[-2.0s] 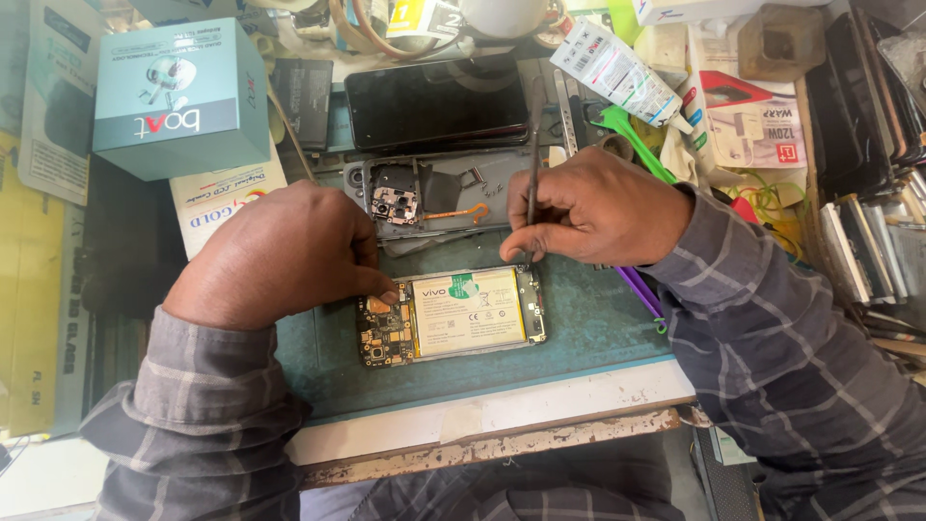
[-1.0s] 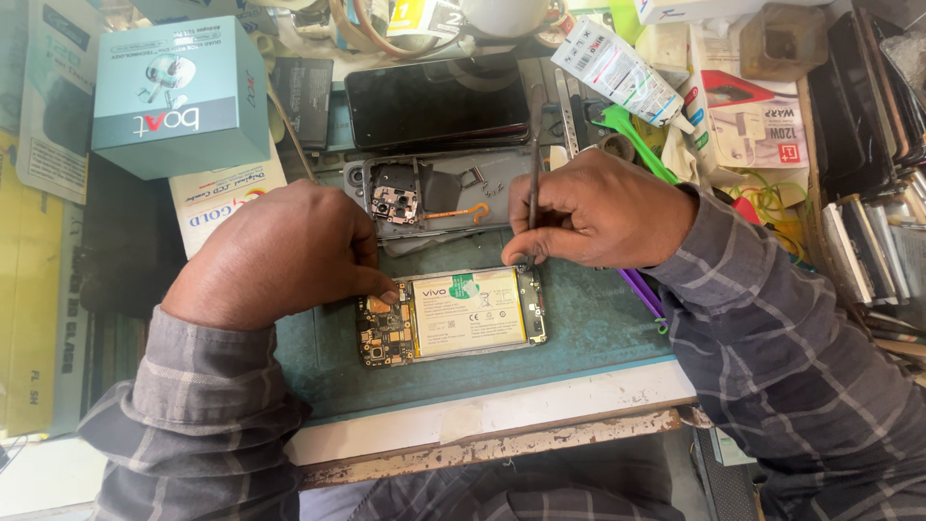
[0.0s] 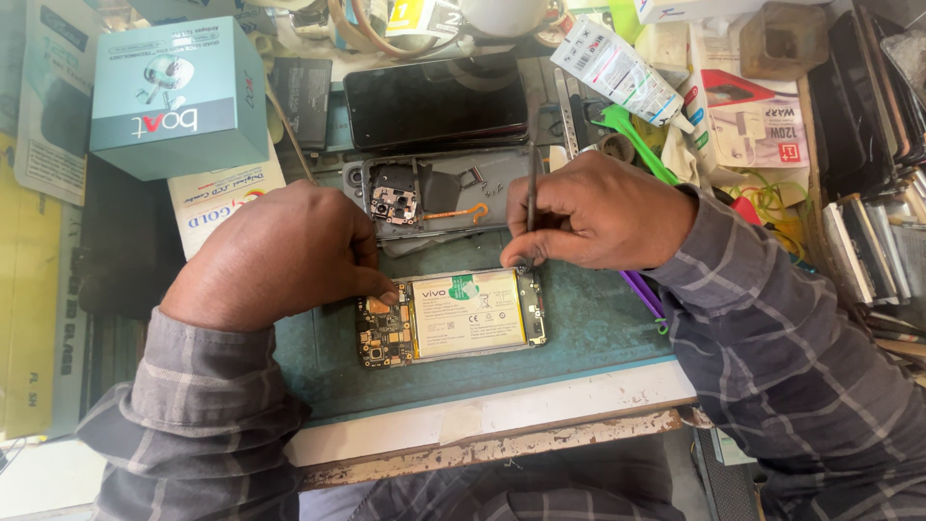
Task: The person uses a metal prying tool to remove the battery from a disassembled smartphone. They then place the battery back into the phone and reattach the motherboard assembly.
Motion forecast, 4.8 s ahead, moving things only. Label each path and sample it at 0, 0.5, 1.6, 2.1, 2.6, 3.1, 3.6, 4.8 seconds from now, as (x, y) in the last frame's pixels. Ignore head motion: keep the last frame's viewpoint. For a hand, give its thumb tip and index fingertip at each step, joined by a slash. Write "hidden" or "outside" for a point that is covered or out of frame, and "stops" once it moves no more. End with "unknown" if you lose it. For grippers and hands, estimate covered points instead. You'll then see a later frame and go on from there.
metal prying tool: (531, 179) (534, 178) (527, 184) (528, 207) (526, 198) (525, 195) (526, 193) (527, 205)
right hand: (509, 267)/(531, 241) (504, 266)/(523, 240) (501, 267)/(523, 240) (507, 284)/(522, 252) (505, 284)/(522, 252) (504, 280)/(521, 252) (505, 279)/(521, 251) (510, 296)/(526, 266)

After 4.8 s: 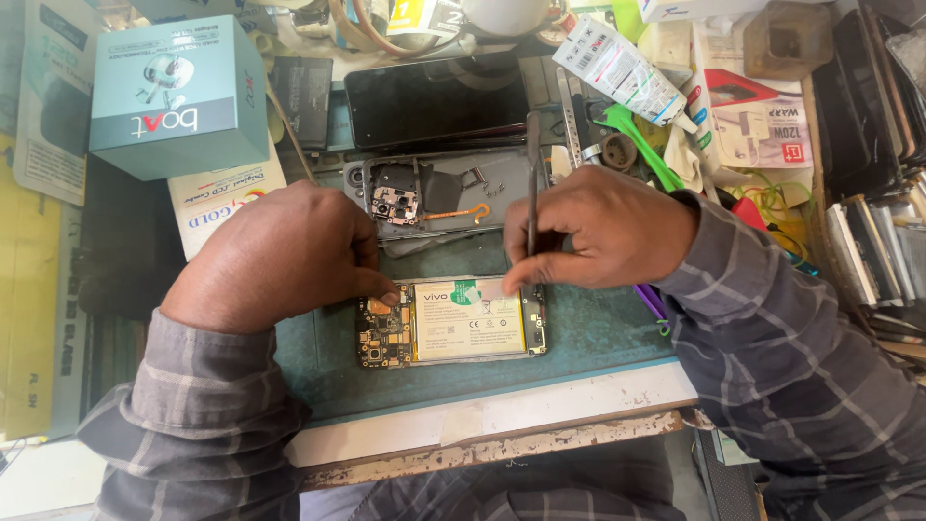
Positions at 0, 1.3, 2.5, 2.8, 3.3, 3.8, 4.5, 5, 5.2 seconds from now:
metal prying tool: (532, 201) (536, 267) (536, 273) (535, 275) (546, 247) (530, 253) (527, 267) (527, 261) (536, 264)
right hand: (514, 292)/(531, 262) (534, 357)/(534, 350) (526, 338)/(528, 335) (527, 341)/(528, 333) (530, 336)/(526, 331) (523, 338)/(521, 330) (522, 353)/(525, 346) (523, 350)/(526, 343) (527, 329)/(527, 323)

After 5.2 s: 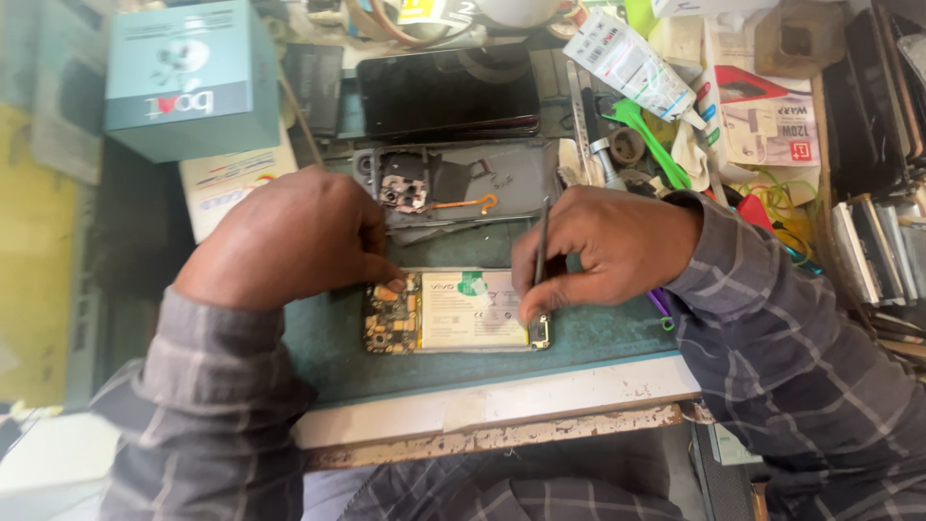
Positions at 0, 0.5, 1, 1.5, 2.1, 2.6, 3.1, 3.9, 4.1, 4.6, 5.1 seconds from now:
metal prying tool: (541, 253) (640, 177) (840, 197) (606, 386) (667, 317) (662, 323) (643, 309) (614, 343) (608, 334) (634, 247) (622, 310)
opened smartphone with exposed circuit board: (457, 310) (464, 328) (452, 347) (453, 361) (446, 358) (454, 355) (452, 364) (449, 369) stops
left hand: (396, 274)/(367, 259) (406, 292)/(374, 245) (416, 386)/(386, 253) (413, 329)/(396, 320) (440, 374)/(410, 297) (467, 399)/(425, 295) (464, 415)/(426, 308) (462, 410)/(427, 314) stops
right hand: (532, 315)/(532, 311) (564, 207)/(578, 198) (677, 185)/(669, 161) (549, 352)/(546, 327) (589, 324)/(571, 299) (577, 328)/(560, 302) (548, 311)/(541, 293) (526, 333)/(530, 316) (520, 325)/(522, 305) (537, 281)/(532, 273) (533, 316)/(529, 299)

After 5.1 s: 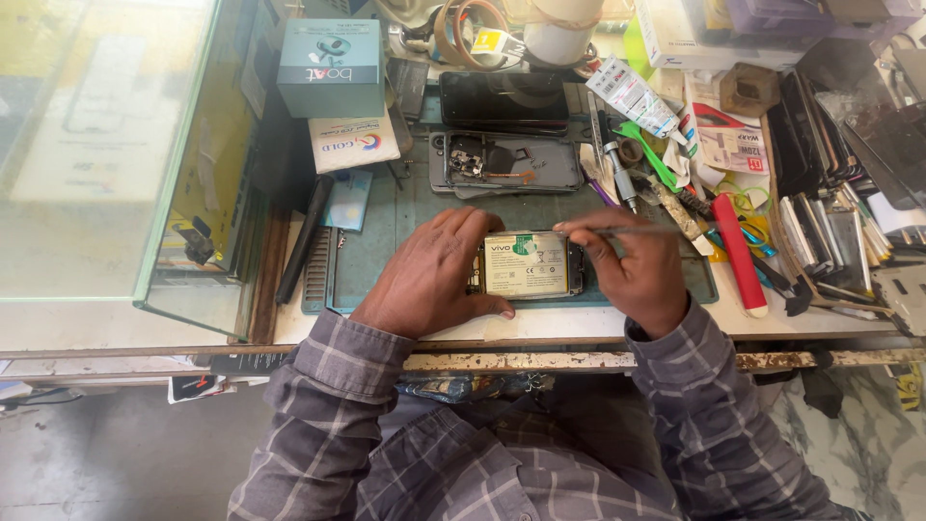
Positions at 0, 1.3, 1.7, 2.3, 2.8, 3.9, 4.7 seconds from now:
metal prying tool: (634, 229) (627, 214) (654, 227) (691, 244) (694, 244) hidden (630, 281)
white Vivo phone battery: (525, 265) (525, 265) (571, 225) (636, 224) (635, 237) (566, 341) (555, 380)
left hand: (510, 317)/(494, 234) (508, 315)/(511, 238) (510, 316)/(508, 214) (512, 304)/(506, 209) (518, 289)/(508, 204) (547, 327)/(538, 316) (549, 331)/(567, 320)
right hand: (572, 232)/(568, 229) (587, 200)/(572, 210) (615, 221)/(606, 222) (672, 238)/(673, 233) (671, 249)/(671, 240) (568, 347)/(541, 326) (583, 314)/(577, 307)

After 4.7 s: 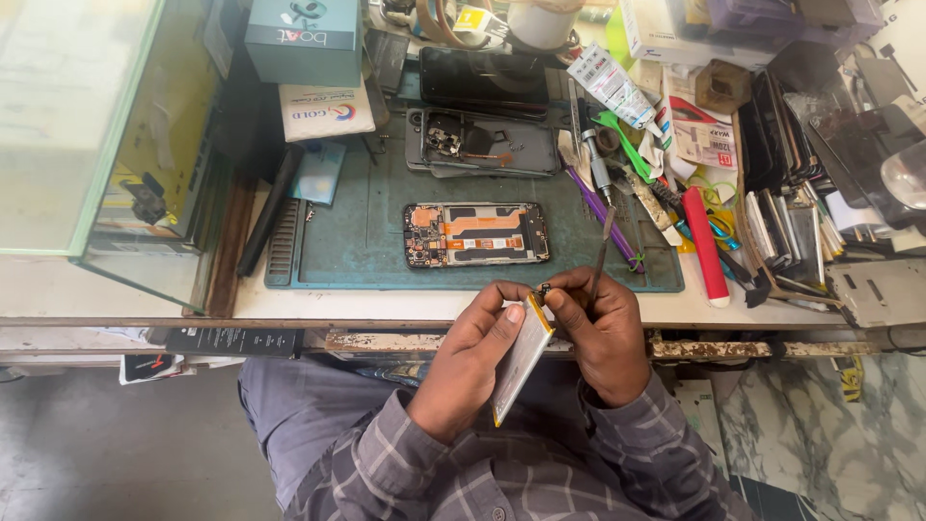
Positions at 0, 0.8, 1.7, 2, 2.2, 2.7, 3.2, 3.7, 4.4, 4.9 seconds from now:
metal prying tool: (599, 266) (639, 262) (576, 323) (572, 324) (574, 323) (574, 323) (579, 306) stops
white Vivo phone battery: (521, 359) (493, 360) (473, 386) stops
left hand: (517, 311)/(536, 301) (529, 387)/(499, 303) (517, 399)/(471, 341) (512, 398)/(477, 350) (515, 400)/(472, 355) (518, 402)/(473, 355) (512, 401)/(476, 348) (512, 401)/(472, 358) stops
right hand: (552, 297)/(547, 291) (632, 263)/(580, 281) (517, 326)/(512, 322) (512, 328)/(508, 323) (513, 327)/(508, 322) (512, 328)/(506, 323) (516, 323)/(510, 316) (514, 326)/(511, 320) stops

